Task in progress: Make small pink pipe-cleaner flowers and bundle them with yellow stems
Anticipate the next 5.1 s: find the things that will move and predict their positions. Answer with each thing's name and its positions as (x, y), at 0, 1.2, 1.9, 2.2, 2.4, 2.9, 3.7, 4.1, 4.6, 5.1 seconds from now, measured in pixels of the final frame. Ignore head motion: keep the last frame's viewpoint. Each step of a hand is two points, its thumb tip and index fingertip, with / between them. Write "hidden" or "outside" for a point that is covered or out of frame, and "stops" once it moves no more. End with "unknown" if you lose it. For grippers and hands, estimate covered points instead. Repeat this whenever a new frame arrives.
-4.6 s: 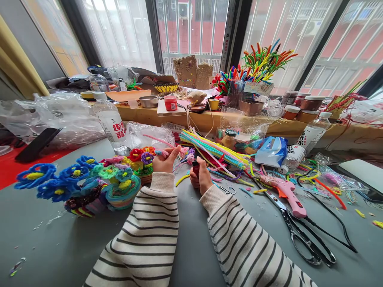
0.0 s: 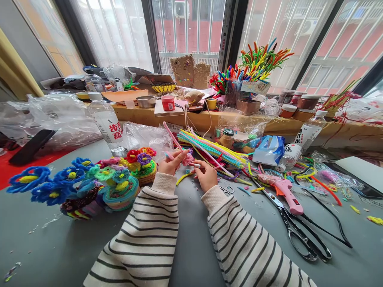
pink pipe-cleaner flowers with stem: (181, 149) (215, 170) (207, 169) (193, 158) (193, 159) (208, 172) (205, 168) (206, 168) (208, 163) (202, 160)
small silver scissors: (226, 190) hidden hidden (226, 191) (223, 189) (224, 193) (229, 185) (216, 185) (222, 185) (211, 199)
left hand: (187, 153)/(187, 151) (217, 173)/(208, 168) (214, 171)/(205, 160) (198, 158)/(189, 152) (199, 160)/(188, 154) (216, 177)/(206, 165) (212, 169)/(201, 161) (212, 168)/(199, 160) (214, 171)/(201, 162) (205, 164)/(195, 158)
right hand: (196, 168)/(192, 162) (211, 182)/(207, 185) (210, 187)/(211, 191) (222, 182)/(222, 189) (226, 188)/(228, 190) (235, 197)/(234, 195) (228, 191)/(231, 195) (210, 197)/(213, 204) (215, 191)/(215, 201) (213, 212)/(214, 220)

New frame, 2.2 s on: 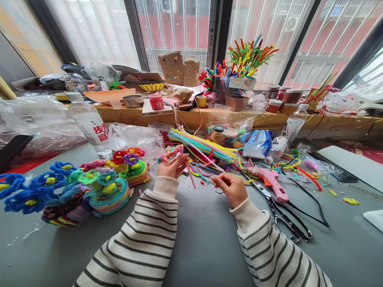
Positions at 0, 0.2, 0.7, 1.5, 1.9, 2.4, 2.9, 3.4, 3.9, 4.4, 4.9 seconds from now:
pink pipe-cleaner flowers with stem: (182, 156) (183, 157) (199, 169) (194, 165) (196, 166) (198, 160) (191, 157) (190, 157) (189, 158) (183, 156) (186, 157)
small silver scissors: (216, 186) (214, 185) (216, 188) (220, 180) (206, 181) (212, 180) (202, 195) (202, 197) (202, 197) (203, 192) (203, 192)
left hand: (187, 156)/(178, 150) (188, 158)/(177, 153) (205, 173)/(196, 163) (202, 166)/(191, 159) (202, 165)/(189, 158) (203, 168)/(191, 160) (194, 161)/(185, 156) (193, 161)/(183, 157) stops
right hand: (212, 177)/(213, 184) (217, 183)/(219, 185) (226, 191)/(226, 189) (218, 186)/(221, 189) (200, 193)/(203, 199) (204, 187)/(206, 197) (201, 207)/(205, 215) (202, 207)/(205, 220) (199, 209)/(208, 217) (198, 201)/(209, 214) (203, 201)/(205, 216)

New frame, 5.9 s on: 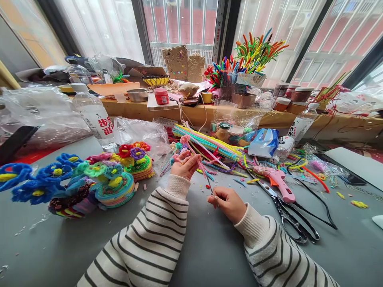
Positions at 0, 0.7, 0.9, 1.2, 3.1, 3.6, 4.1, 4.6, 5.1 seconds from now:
small silver scissors: (210, 187) (210, 187) (209, 189) (211, 186) (220, 193) (220, 193) (220, 193) (216, 195) (219, 178)

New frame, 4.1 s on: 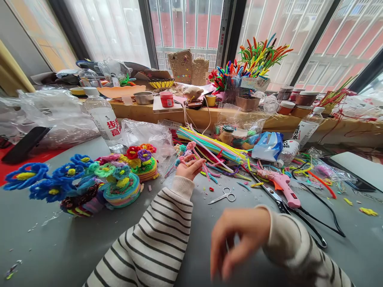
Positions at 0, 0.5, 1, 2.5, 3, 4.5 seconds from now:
small silver scissors: (224, 195) (220, 198) (223, 181) (211, 188) (212, 183) (213, 186)
left hand: (204, 160)/(193, 157) (203, 161)/(193, 156) (200, 157)/(187, 153) (207, 161)/(198, 154) (202, 158)/(193, 153) (203, 158)/(202, 159)
right hand: outside (232, 200)/(229, 197) (227, 187)/(228, 186) (209, 197)/(212, 207) (210, 191)/(216, 204) (210, 195)/(219, 207)

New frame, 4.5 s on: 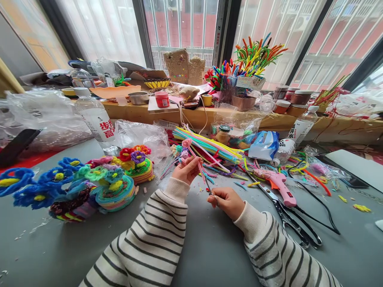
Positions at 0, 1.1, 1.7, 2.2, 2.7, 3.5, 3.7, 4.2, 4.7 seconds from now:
pink pipe-cleaner flowers with stem: (193, 155) (196, 159) (196, 159) (193, 158) (193, 158) (198, 160) (199, 161) (198, 160) (196, 159)
right hand: (206, 196)/(215, 208) (215, 204)/(207, 211) (210, 205)/(212, 212) (204, 201)/(217, 208) (213, 198)/(212, 211) (217, 203)/(210, 215) (216, 203)/(210, 216) (211, 200)/(213, 212) (209, 198)/(213, 212)

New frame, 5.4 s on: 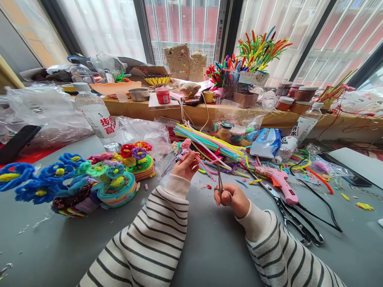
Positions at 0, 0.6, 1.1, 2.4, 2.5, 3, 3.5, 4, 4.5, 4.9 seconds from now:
pink pipe-cleaner flowers with stem: (193, 155) (202, 158) (202, 159) (203, 158) stops
small silver scissors: (220, 183) (211, 187) (211, 187) (211, 186) (211, 186) (217, 178) (223, 176) (222, 177) (217, 178) (209, 192)
left hand: (195, 153)/(196, 153) (205, 159)/(206, 161) (206, 160)/(205, 160) (206, 161)/(206, 160) (205, 160)/(206, 159) (204, 159)/(203, 159) (206, 159)/(206, 159) (208, 162)/(205, 161) (205, 160)/(203, 159) (205, 160)/(204, 159)
right hand: (223, 192)/(217, 205) (217, 198)/(210, 209) (212, 195)/(212, 209) (214, 198)/(214, 211) (213, 197)/(214, 211) (215, 187)/(218, 201) (211, 185)/(210, 192) (210, 187)/(207, 191) (222, 187)/(205, 201) (218, 203)/(208, 219)

